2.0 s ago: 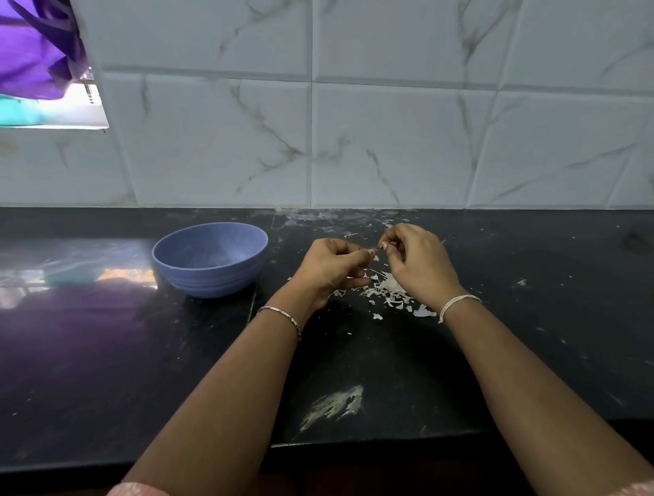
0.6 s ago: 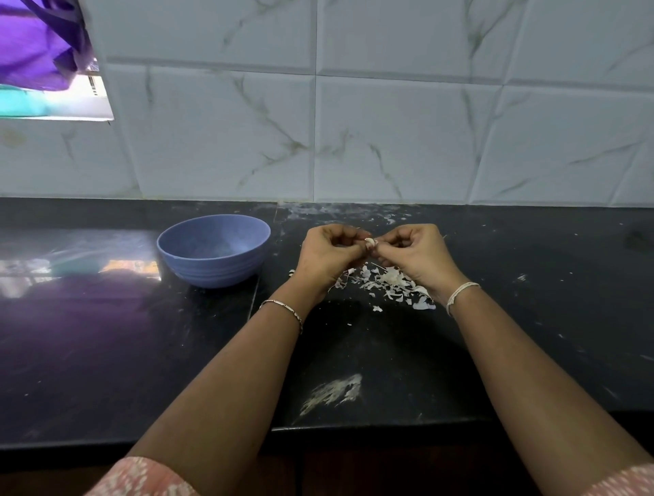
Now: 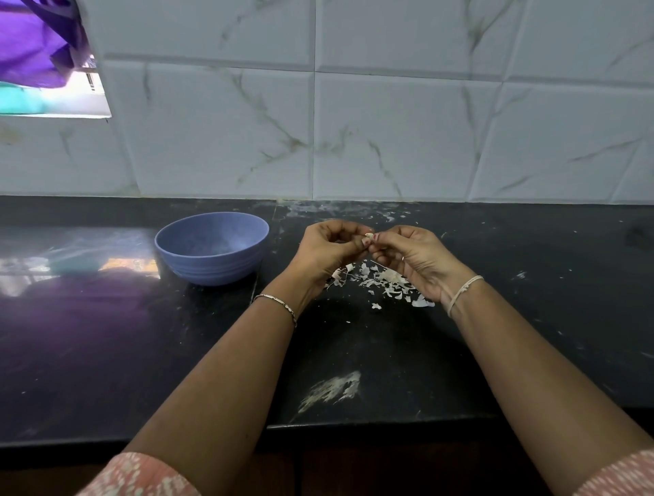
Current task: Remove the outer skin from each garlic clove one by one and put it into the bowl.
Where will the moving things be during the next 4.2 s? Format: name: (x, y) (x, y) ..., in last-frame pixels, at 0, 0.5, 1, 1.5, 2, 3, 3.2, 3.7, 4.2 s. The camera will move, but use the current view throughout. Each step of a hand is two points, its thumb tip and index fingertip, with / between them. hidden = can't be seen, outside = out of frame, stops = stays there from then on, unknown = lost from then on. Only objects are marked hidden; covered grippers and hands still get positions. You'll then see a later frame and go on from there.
right hand: (372, 240)/(375, 242) (371, 239)/(373, 241) (371, 237)/(374, 241) (372, 237)/(374, 238) (371, 237)/(376, 234) (372, 238)/(376, 236) (372, 238)/(379, 237) (374, 233)/(378, 232) (378, 230)/(379, 228)

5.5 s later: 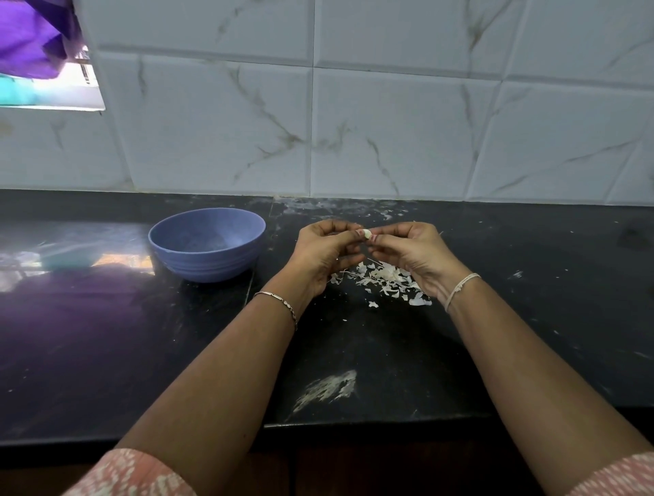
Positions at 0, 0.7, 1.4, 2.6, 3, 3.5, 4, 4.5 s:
left hand: (365, 237)/(361, 234) (365, 240)/(366, 237) (356, 235)/(359, 238) (363, 232)/(366, 235) (367, 235)/(366, 234) (366, 240)/(365, 239) (364, 237)/(364, 236) (374, 249)/(369, 237)
right hand: (369, 240)/(368, 237) (368, 237)/(373, 243) (368, 238)/(368, 237) (374, 233)/(375, 226) (374, 239)/(373, 229) (371, 244)/(370, 234) (367, 238)/(368, 232) (370, 243)/(374, 241)

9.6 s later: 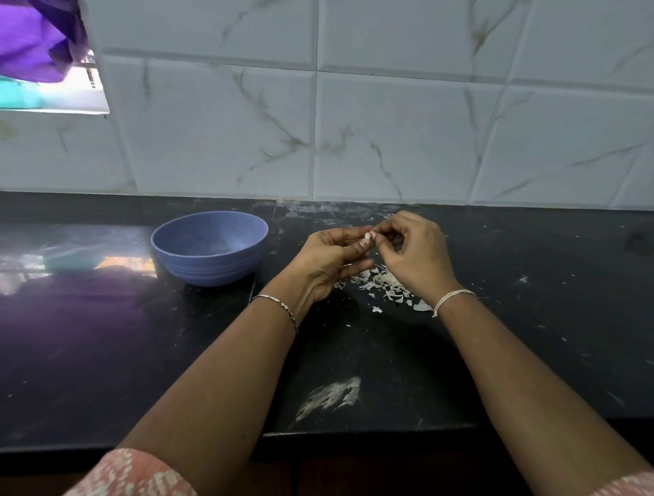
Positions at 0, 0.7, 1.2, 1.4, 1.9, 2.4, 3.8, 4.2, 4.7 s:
right hand: (375, 237)/(374, 235) (374, 236)/(373, 236) (375, 236)/(371, 234) (374, 237)/(371, 234) (375, 237)/(369, 236) (373, 237)/(372, 238) (393, 248)/(396, 243) (376, 241)/(372, 241) (373, 246)/(374, 247)

